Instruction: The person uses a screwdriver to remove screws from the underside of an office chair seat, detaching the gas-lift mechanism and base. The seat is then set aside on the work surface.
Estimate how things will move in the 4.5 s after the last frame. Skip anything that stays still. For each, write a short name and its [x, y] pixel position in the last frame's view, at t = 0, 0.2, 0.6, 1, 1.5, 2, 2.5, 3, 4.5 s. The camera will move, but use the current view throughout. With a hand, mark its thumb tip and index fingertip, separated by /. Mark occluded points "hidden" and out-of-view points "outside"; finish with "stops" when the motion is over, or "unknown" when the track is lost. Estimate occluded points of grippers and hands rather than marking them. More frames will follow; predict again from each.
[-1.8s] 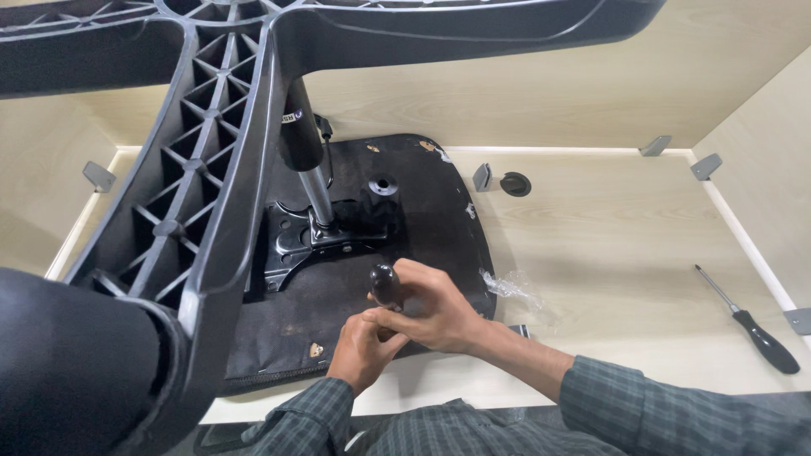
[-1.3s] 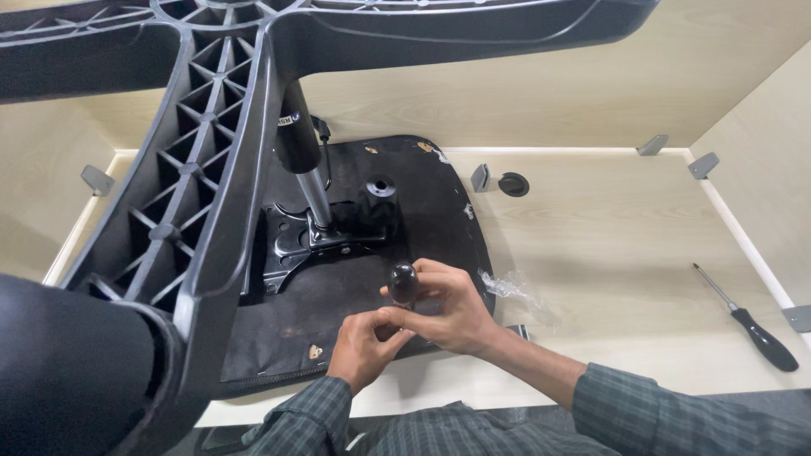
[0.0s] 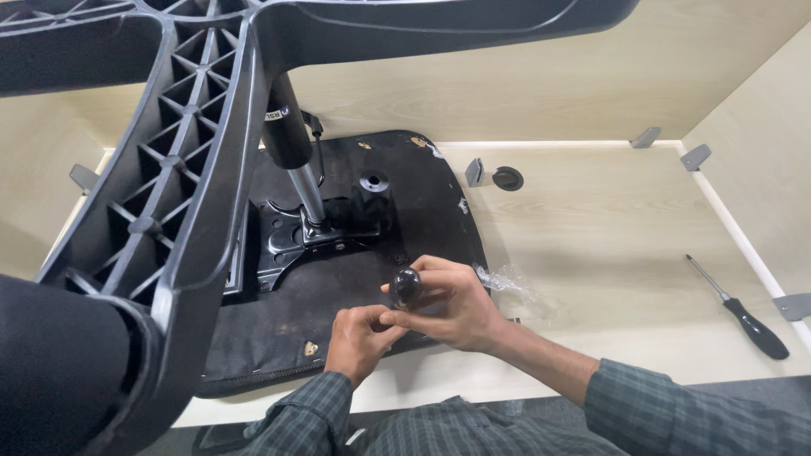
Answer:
black-handled screwdriver: [405, 294] [396, 290] [398, 300] [434, 246] [436, 298] [436, 302] [431, 301] [434, 301] [382, 316]
small metal screw: hidden hidden hidden [412, 320] [405, 318] [400, 326] [392, 326] [393, 324] [336, 319]
left hand: [408, 324]/[399, 332] [407, 322]/[399, 325] [404, 328]/[400, 326] [406, 323]/[407, 315] [402, 323]/[402, 316] [403, 330]/[393, 328] [399, 327]/[391, 313] [405, 323]/[395, 323] [344, 319]/[348, 311]
right hand: [394, 320]/[391, 295] [392, 311]/[391, 293] [385, 318]/[386, 296] [424, 259]/[409, 239] [408, 310]/[419, 306] [404, 326]/[424, 303] [400, 328]/[421, 307] [399, 325]/[424, 313] [341, 321]/[358, 321]

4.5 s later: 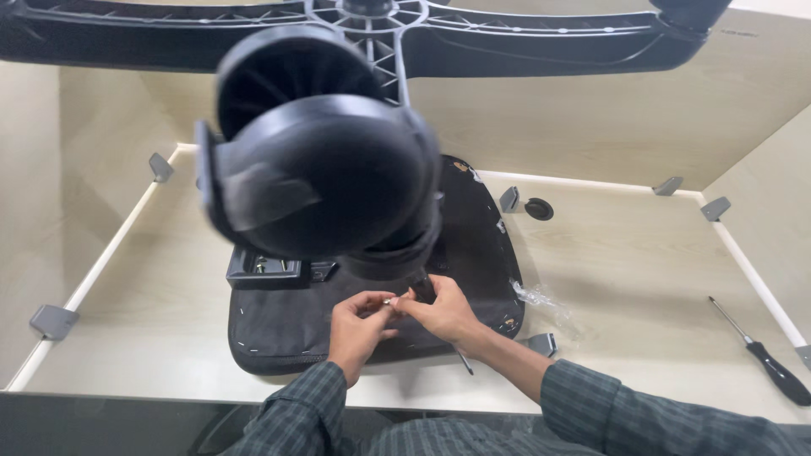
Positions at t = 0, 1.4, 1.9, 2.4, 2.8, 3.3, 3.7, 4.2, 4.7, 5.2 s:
black-handled screwdriver: [431, 301] [365, 283] [342, 301] [335, 206] [375, 211] [361, 300] [359, 303] [351, 309] [345, 293] [359, 271]
small metal screw: [388, 301] [360, 346] [350, 352] [351, 349] [350, 351] [346, 347] [349, 351] [350, 342] [346, 339] hidden
black five-star chair base with casters: [367, 13] [367, 13] [367, 13] [354, 22] [350, 26] stops
left hand: [395, 302]/[396, 297] [357, 350]/[355, 332] [353, 356]/[349, 345] [349, 358]/[356, 342] [352, 357]/[353, 343] [345, 355]/[349, 335] [348, 355]/[345, 345] [348, 348]/[346, 339] stops
right hand: [394, 302]/[408, 304] [341, 262]/[363, 288] [309, 304]/[330, 312] [310, 201]/[313, 209] [352, 202]/[355, 209] [325, 288]/[349, 317] [326, 292]/[346, 324] [315, 296]/[332, 325] [327, 267]/[339, 286] [342, 273]/[351, 256]

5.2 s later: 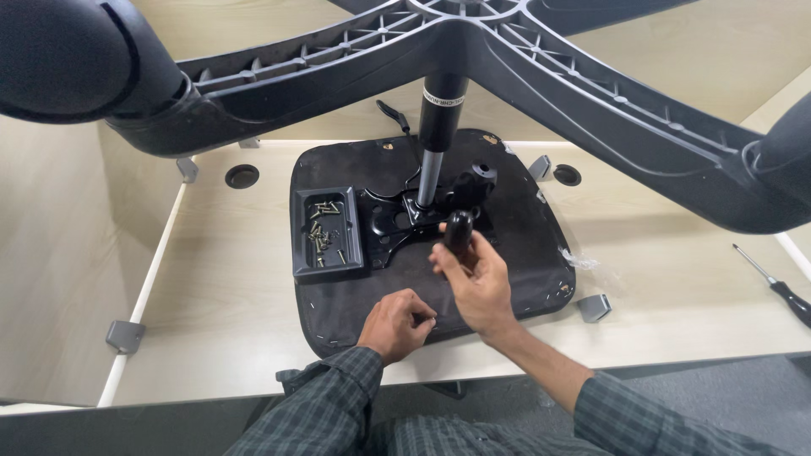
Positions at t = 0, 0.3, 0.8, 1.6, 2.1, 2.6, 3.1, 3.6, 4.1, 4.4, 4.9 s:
black-handled screwdriver: [454, 250] [457, 296] [459, 301] [460, 300] [461, 302] [458, 300] [457, 298] [469, 259] [459, 270] [453, 268] [437, 270]
right hand: [439, 254]/[442, 236] [434, 306]/[437, 300] [434, 306]/[442, 303] [441, 311]/[444, 302] [439, 309]/[445, 305] [435, 306]/[442, 304] [434, 303]/[441, 301] [481, 219]/[469, 265] [496, 239]/[459, 285] [447, 256]/[445, 287] [429, 293]/[431, 270]

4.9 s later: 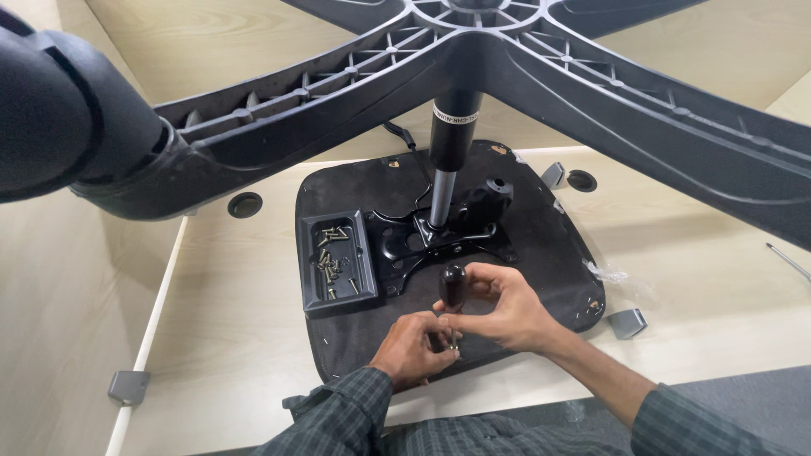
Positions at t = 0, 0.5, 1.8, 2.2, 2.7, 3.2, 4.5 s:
black-handled screwdriver: [454, 298] [469, 294] [474, 301] [468, 319] [469, 319] [479, 323] [480, 320]
right hand: [447, 324]/[446, 298] [446, 314]/[441, 292] [447, 314]/[447, 302] [450, 342]/[451, 325] [450, 339]/[452, 324] [458, 342]/[466, 332] [462, 338]/[470, 327]

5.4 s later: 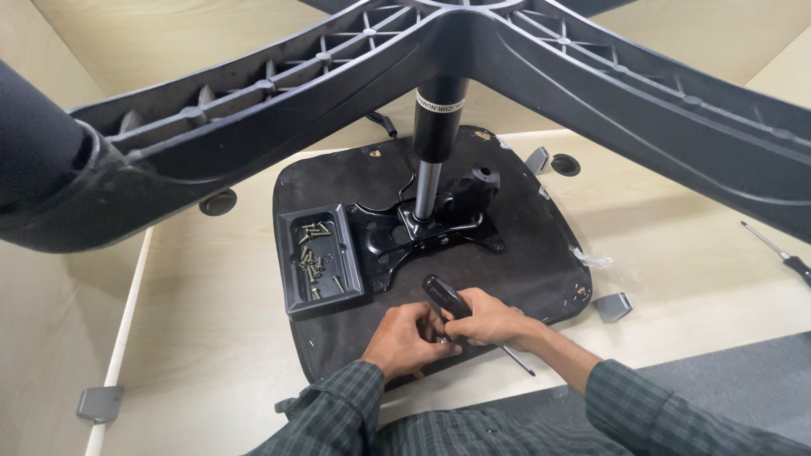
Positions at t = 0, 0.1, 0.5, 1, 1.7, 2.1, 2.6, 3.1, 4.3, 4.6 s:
black-handled screwdriver: [468, 315] [468, 315] [469, 315] [468, 314] [467, 315] [469, 310] [468, 278] [461, 285] [455, 275] [439, 286]
right hand: [450, 333]/[457, 323] [449, 333]/[459, 325] [447, 333]/[457, 325] [449, 331]/[458, 324] [447, 330]/[456, 324] [438, 321]/[455, 316] [437, 268]/[458, 289] [433, 283]/[455, 298] [432, 298]/[437, 289] [434, 314]/[423, 288]

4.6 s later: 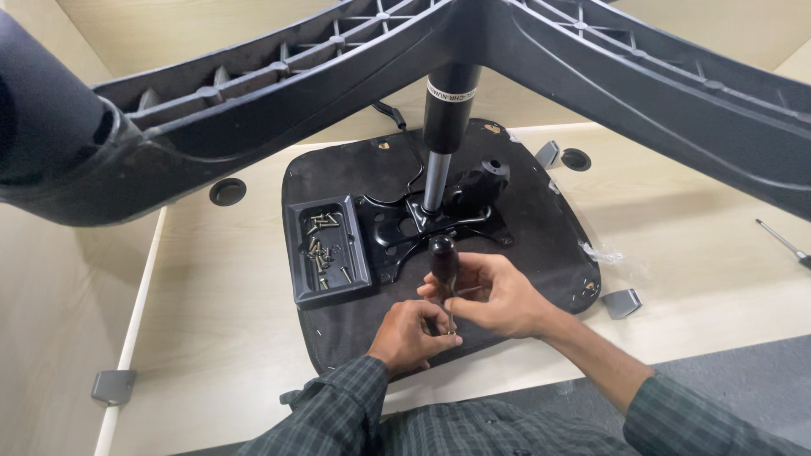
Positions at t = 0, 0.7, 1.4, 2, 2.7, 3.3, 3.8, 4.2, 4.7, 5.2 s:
black-handled screwdriver: [446, 277] [450, 277] [458, 276] [476, 302] stops
right hand: [441, 305]/[430, 279] [447, 305]/[435, 279] [447, 298]/[446, 276] [448, 314]/[465, 308] [458, 325]/[467, 311] [458, 342]/[469, 315] [463, 327]/[468, 312] [461, 348]/[469, 317] [460, 330]/[465, 313] [459, 327]/[464, 314]

